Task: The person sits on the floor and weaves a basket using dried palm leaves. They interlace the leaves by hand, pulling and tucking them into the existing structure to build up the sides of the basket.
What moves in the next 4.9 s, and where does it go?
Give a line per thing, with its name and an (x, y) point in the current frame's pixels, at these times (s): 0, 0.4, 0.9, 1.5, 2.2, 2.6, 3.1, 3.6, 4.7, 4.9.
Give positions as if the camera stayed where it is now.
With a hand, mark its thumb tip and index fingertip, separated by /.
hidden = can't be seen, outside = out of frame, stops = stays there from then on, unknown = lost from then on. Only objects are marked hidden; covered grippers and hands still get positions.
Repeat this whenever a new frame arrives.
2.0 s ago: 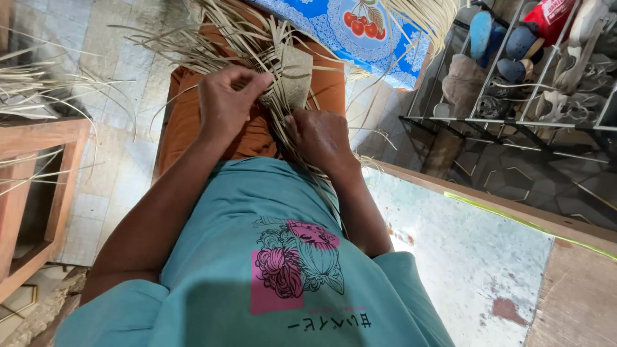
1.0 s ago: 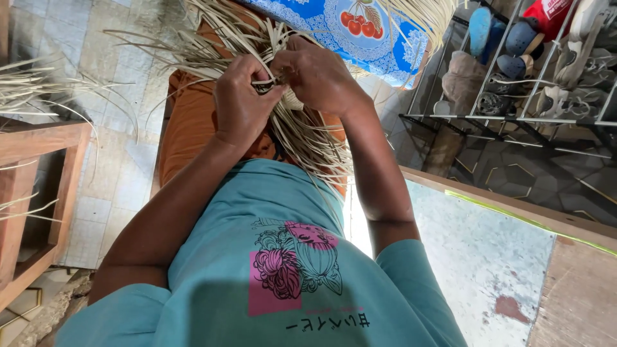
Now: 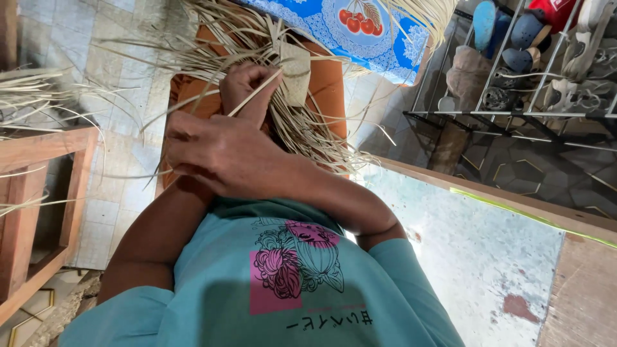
left hand: (281, 73)/(276, 85) (277, 76)/(259, 98) (288, 80)/(283, 94) (258, 112)/(251, 125) (284, 74)/(282, 69) (279, 76)/(281, 74) (280, 80)/(282, 78) (279, 86)/(281, 85) (280, 85)/(281, 90) (283, 87)/(277, 93)
right hand: (180, 163)/(181, 162) (177, 206)/(185, 202) (289, 92)/(287, 65) (299, 81)/(308, 44) (302, 89)/(309, 52) (300, 87)/(306, 54) (290, 75)/(291, 65) (292, 106)/(291, 113) (293, 98)/(298, 109) (280, 69)/(284, 86)

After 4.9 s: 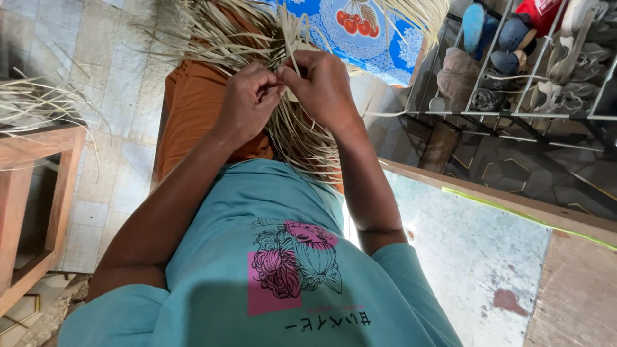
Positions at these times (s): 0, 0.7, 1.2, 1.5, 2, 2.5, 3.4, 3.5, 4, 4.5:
left hand: (283, 87)/(277, 93) (283, 85)/(277, 100) (282, 83)/(281, 85) (285, 82)/(283, 88) (283, 86)/(283, 92) (285, 82)/(282, 87) (282, 76)/(286, 76) (284, 75)/(278, 88) (285, 77)/(285, 84) (283, 73)/(266, 95)
right hand: (281, 70)/(286, 87) (279, 58)/(298, 75) (293, 111)/(296, 114) (308, 97)/(309, 106) (297, 94)/(300, 102) (298, 102)/(297, 93) (292, 78)/(295, 83) (294, 94)/(296, 92) (374, 88)/(374, 91) (440, 7)/outside

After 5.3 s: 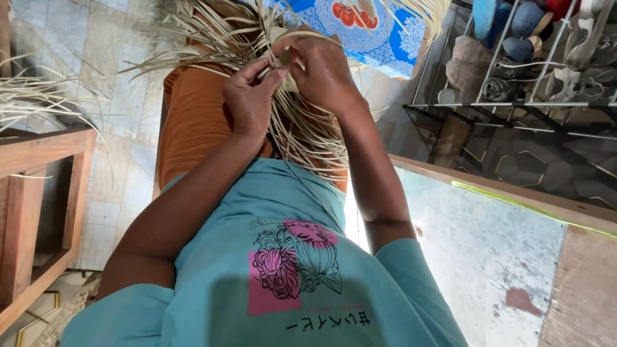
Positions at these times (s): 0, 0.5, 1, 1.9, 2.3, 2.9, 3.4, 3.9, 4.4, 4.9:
left hand: (284, 70)/(271, 57) (285, 57)/(285, 65) (289, 64)/(279, 82) (284, 69)/(264, 92) (230, 85)/(231, 106) (265, 79)/(262, 80) (261, 83)/(261, 85) (260, 87)/(261, 89) (259, 92)/(263, 91) (259, 85)/(261, 86)
right hand: (298, 62)/(277, 54) (278, 55)/(294, 66) (152, 195)/(162, 188) (224, 134)/(226, 143) (290, 69)/(293, 36) (287, 94)/(300, 55) (286, 96)/(298, 58) (252, 85)/(254, 74) (270, 106)/(266, 107) (278, 104)/(286, 117)

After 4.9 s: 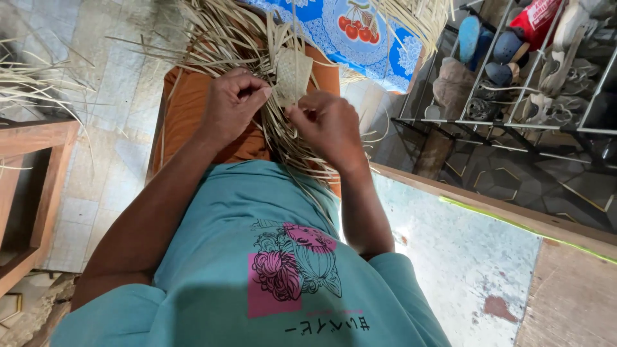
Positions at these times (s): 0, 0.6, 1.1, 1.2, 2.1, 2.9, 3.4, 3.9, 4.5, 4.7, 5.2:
left hand: (267, 88)/(269, 89) (275, 94)/(269, 101) (271, 93)/(269, 98) (268, 91)/(264, 98) (278, 92)/(276, 97) (279, 90)/(275, 99) (277, 84)/(271, 96) (284, 85)/(270, 101) (293, 82)/(290, 80) (284, 53)/(285, 54) (251, 55)/(246, 61)
right hand: (289, 107)/(295, 121) (267, 75)/(273, 88) (266, 71)/(279, 87) (273, 83)/(281, 98) (286, 103)/(297, 101) (274, 83)/(281, 80) (279, 76)/(277, 78) (331, 79)/(421, 38) (303, 117)/(311, 106) (302, 130)/(304, 138) (298, 130)/(301, 135)

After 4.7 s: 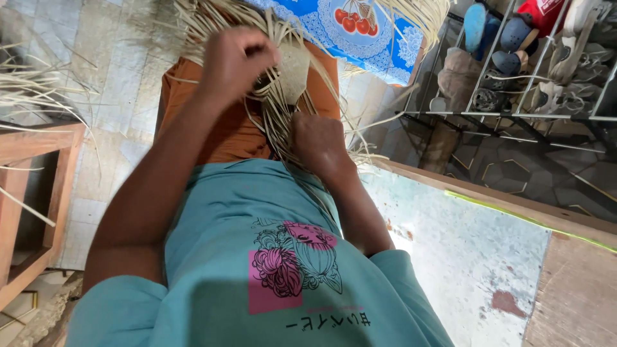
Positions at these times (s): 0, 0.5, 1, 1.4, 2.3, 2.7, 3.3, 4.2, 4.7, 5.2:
partly woven palm-leaf basket: (291, 69) (288, 73) (286, 68) (282, 67) (290, 72) (300, 79) (297, 71) (288, 83) (286, 85) (280, 85)
left hand: (275, 50)/(277, 52) (242, 54)/(238, 60) (277, 74)/(265, 69) (278, 74)/(272, 71) (279, 73)/(283, 88) (290, 77)/(286, 88) (287, 82)/(272, 97) (267, 91)/(263, 88) (263, 93)/(261, 94) (261, 94)/(260, 98)
right hand: (299, 127)/(301, 136) (295, 128)/(298, 133) (290, 79)/(286, 68) (291, 70)/(272, 59) (273, 72)/(282, 77) (161, 183)/(156, 181) (236, 95)/(236, 81) (288, 109)/(307, 60) (289, 107)/(306, 63) (274, 87)/(271, 73)

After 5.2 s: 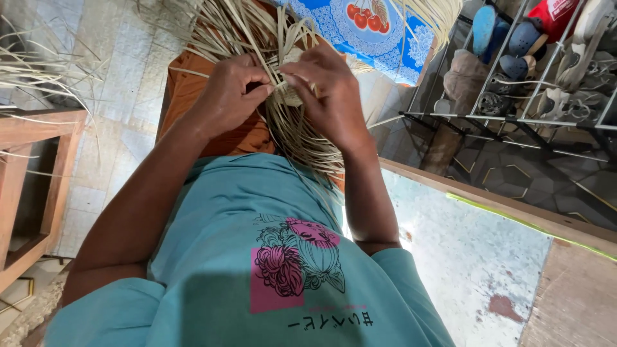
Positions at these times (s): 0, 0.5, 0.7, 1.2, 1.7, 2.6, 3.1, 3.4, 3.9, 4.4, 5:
left hand: (272, 86)/(270, 90) (275, 87)/(279, 87) (275, 90)/(276, 93) (271, 87)/(273, 89) (275, 91)/(271, 98) (273, 86)/(272, 94) (276, 81)/(276, 82) (279, 81)/(279, 81) (282, 84)/(279, 94) (278, 88)/(270, 101) (277, 84)/(267, 98)
right hand: (287, 78)/(285, 65) (273, 84)/(281, 94) (282, 103)/(291, 107) (296, 104)/(298, 108) (280, 82)/(288, 97) (251, 60)/(259, 62) (291, 107)/(300, 117) (290, 101)/(304, 122) (283, 73)/(290, 89) (304, 26)/(338, 1) (305, 86)/(308, 67)

